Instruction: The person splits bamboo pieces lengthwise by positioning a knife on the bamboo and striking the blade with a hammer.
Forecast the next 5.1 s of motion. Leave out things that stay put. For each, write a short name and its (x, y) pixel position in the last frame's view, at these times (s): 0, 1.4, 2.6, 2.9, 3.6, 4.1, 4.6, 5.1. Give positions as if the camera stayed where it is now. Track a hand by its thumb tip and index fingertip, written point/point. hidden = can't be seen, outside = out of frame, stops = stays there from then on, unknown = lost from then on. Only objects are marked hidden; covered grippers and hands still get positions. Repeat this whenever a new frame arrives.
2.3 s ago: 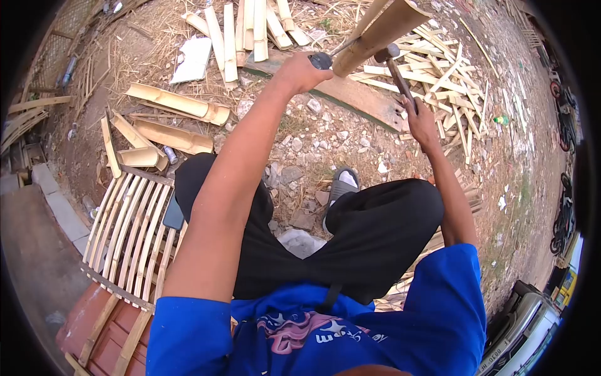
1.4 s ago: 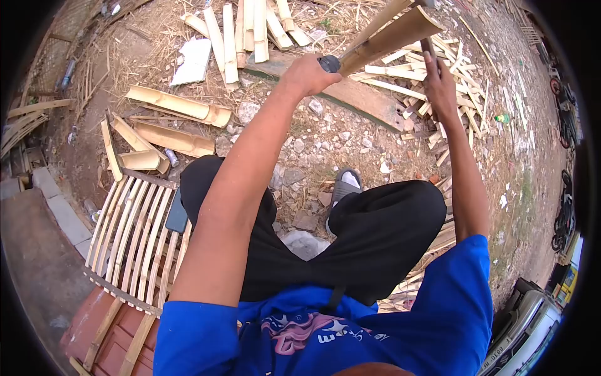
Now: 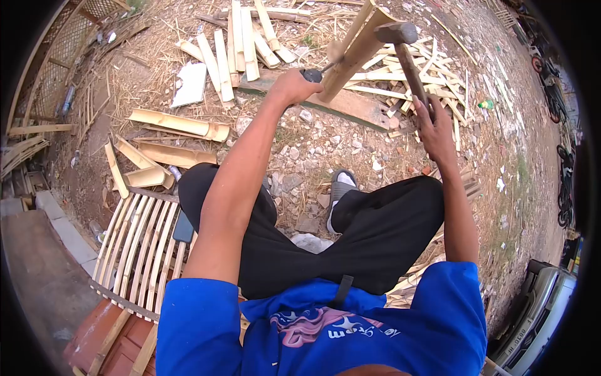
small sledgehammer with wooden handle: (408, 68) (356, 78) (358, 119) (351, 142) (359, 88) (362, 84) (398, 53) (362, 71)
machete with black wrapped handle: (319, 71) (318, 82) (309, 76) (321, 78) (312, 82) (313, 85) (313, 84) (310, 80)
tan bamboo half-section: (355, 52) (363, 52) (335, 52) (357, 47) (353, 42) (356, 48) (356, 46) (349, 42)
left hand: (320, 90)/(305, 87) (322, 95)/(308, 91) (321, 95)/(307, 100) (328, 92)/(312, 91) (319, 92)/(303, 92) (320, 96)/(302, 97) (318, 95)/(303, 97) (318, 91)/(302, 93)
right hand: (416, 100)/(419, 101) (360, 88)/(371, 106) (369, 125)/(375, 127) (358, 146)/(373, 152) (354, 109)/(365, 117) (357, 106)/(365, 112) (368, 62)/(374, 68) (362, 101)/(370, 104)

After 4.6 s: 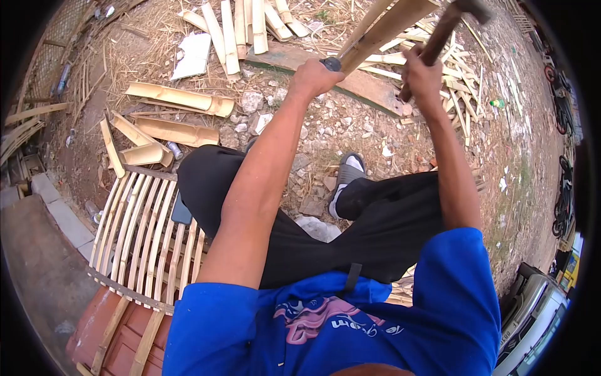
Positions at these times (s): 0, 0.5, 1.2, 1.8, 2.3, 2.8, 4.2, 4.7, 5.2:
small sledgehammer with wooden handle: (435, 45) (391, 56) (387, 75) (397, 59) (426, 53) (431, 44) (380, 71) (421, 50) (388, 52)
tan bamboo half-section: (385, 28) (378, 23) (391, 26) (372, 37) (374, 30) (378, 27) (384, 26) (379, 29) (370, 32)
right hand: (402, 49)/(407, 56) (386, 88)/(394, 91) (390, 100)/(394, 102) (378, 87)/(388, 95) (384, 85)/(393, 92) (399, 66)/(402, 73) (375, 95)/(382, 96) (389, 62)/(393, 73) (376, 78)/(386, 90)

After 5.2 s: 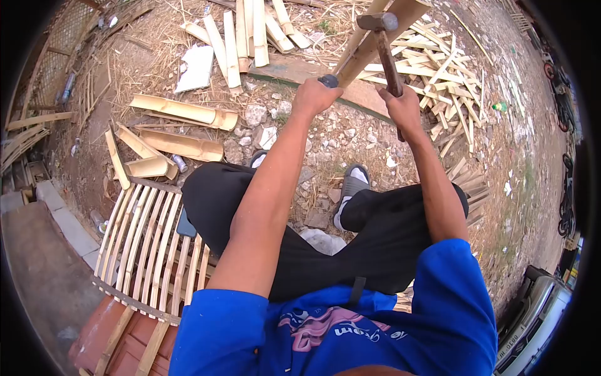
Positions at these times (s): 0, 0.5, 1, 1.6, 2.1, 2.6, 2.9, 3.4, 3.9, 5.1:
small sledgehammer with wooden handle: (389, 64) (458, 35) (378, 103) (422, 46) (363, 106) (388, 115) (387, 131) (387, 148) stops
machete with black wrapped handle: (331, 80) (331, 80) (330, 76) (337, 82) (325, 97) (323, 90) (329, 93) (355, 97) stops
tan bamboo half-section: (371, 42) (381, 39) (368, 33) (384, 43) (392, 49) (360, 37) (359, 31) (376, 32) (357, 37) (350, 30)
left hand: (338, 93)/(320, 95) (340, 93)/(321, 94) (338, 88)/(323, 93) (343, 95)/(327, 96) (331, 109)/(315, 106) (331, 100)/(318, 109) (341, 102)/(331, 110) (365, 109)/(364, 114) outside outside
right hand: (378, 90)/(389, 102) (423, 36)/(425, 49) (373, 124)/(379, 130) (396, 59)/(403, 74) (359, 126)/(364, 132) (381, 134)/(386, 134) (388, 149)/(393, 146) (358, 94)/(344, 103) (351, 102)/(356, 107) (351, 112)/(355, 100)

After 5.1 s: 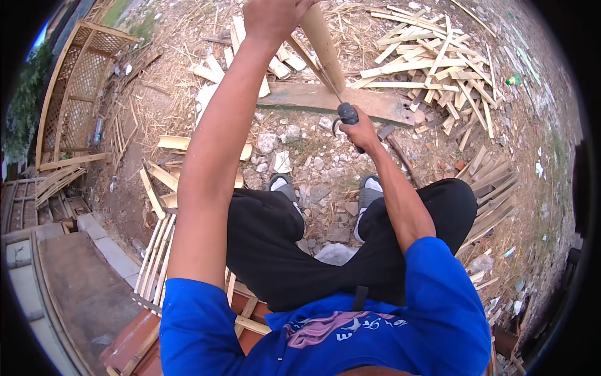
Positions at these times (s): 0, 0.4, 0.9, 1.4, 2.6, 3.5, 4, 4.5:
machete with black wrapped handle: (344, 107) (357, 135) (357, 128) (355, 126) (345, 128) (344, 129) (339, 108) (385, 57)
tan bamboo half-section: (319, 47) (321, 49) (255, 50) (180, 22) (249, 60) stops
bamboo half-section with brown outside: (176, 143) (176, 143) (176, 143) (176, 143) (176, 143) (150, 152) (102, 175) (239, 102)
left hand: outside (313, 3)/outside (213, 4)/(187, 3) outside (239, 180)/(229, 167) (200, 147)/(191, 143) (115, 111)/(107, 114) (247, 33)/(240, 17)
right hand: (340, 127)/(345, 113) (355, 152)/(358, 151) (354, 148)/(359, 148) (352, 148)/(357, 148) (352, 164)/(361, 145) (351, 166)/(360, 146) (334, 126)/(342, 128) (371, 138)/(380, 108)

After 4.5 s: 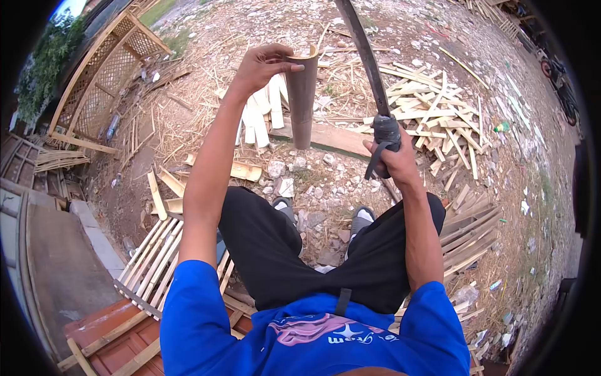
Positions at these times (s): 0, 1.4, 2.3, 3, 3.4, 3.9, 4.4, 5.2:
machete with black wrapped handle: (378, 94) (342, 115) (338, 116) (339, 100) (342, 108) (347, 106) (338, 111) (347, 99)
bamboo half-section with brown outside: (301, 99) (308, 107) (312, 108) (320, 82) (324, 97) (329, 84) (325, 98) (329, 81)
left hand: (297, 68)/(294, 56) (291, 74)/(307, 70) (295, 70)/(305, 78) (287, 38)/(303, 52) (298, 59)/(314, 67) (299, 42)/(315, 60) (294, 62)/(311, 67) (298, 33)/(311, 41)
right hand: (366, 143)/(373, 127) (339, 154)/(341, 141) (335, 151)/(339, 137) (332, 137)/(336, 122) (334, 141)/(338, 129) (335, 139)/(341, 125) (332, 145)/(334, 132) (333, 133)/(337, 117)

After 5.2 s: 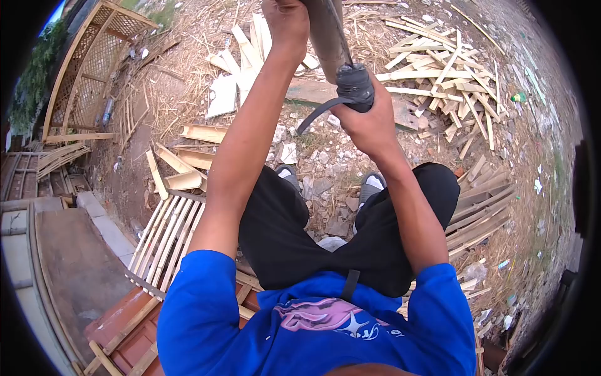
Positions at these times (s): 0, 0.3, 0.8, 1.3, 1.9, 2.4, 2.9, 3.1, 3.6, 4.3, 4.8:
machete with black wrapped handle: (348, 58) (344, 61) (336, 75) (338, 72) (357, 65) (339, 79) (348, 81) (346, 67) (341, 71) (329, 78) (326, 71)
bamboo half-section with brown outside: (326, 36) (328, 47) (321, 55) (324, 53) (337, 50) (323, 57) (331, 56) (325, 47) (319, 51) (312, 56) (306, 52)
left hand: outside (281, 14)/(289, 17) (273, 20)/(299, 19) (280, 18)/(303, 20) (285, 19)/(297, 28) (283, 20)/(311, 21) (294, 19)/(320, 21) (287, 2)/(309, 8) (275, 16)/(298, 30) (300, 36)/(302, 45) (304, 37)/(299, 48)
right hand: (332, 103)/(337, 82) (332, 99)/(337, 85) (332, 118)/(334, 103) (330, 110)/(333, 96) (342, 102)/(346, 95) (333, 121)/(334, 107) (336, 116)/(340, 105) (335, 107)/(340, 94) (334, 109)/(337, 98) (328, 119)/(330, 112) (321, 104)/(326, 92)

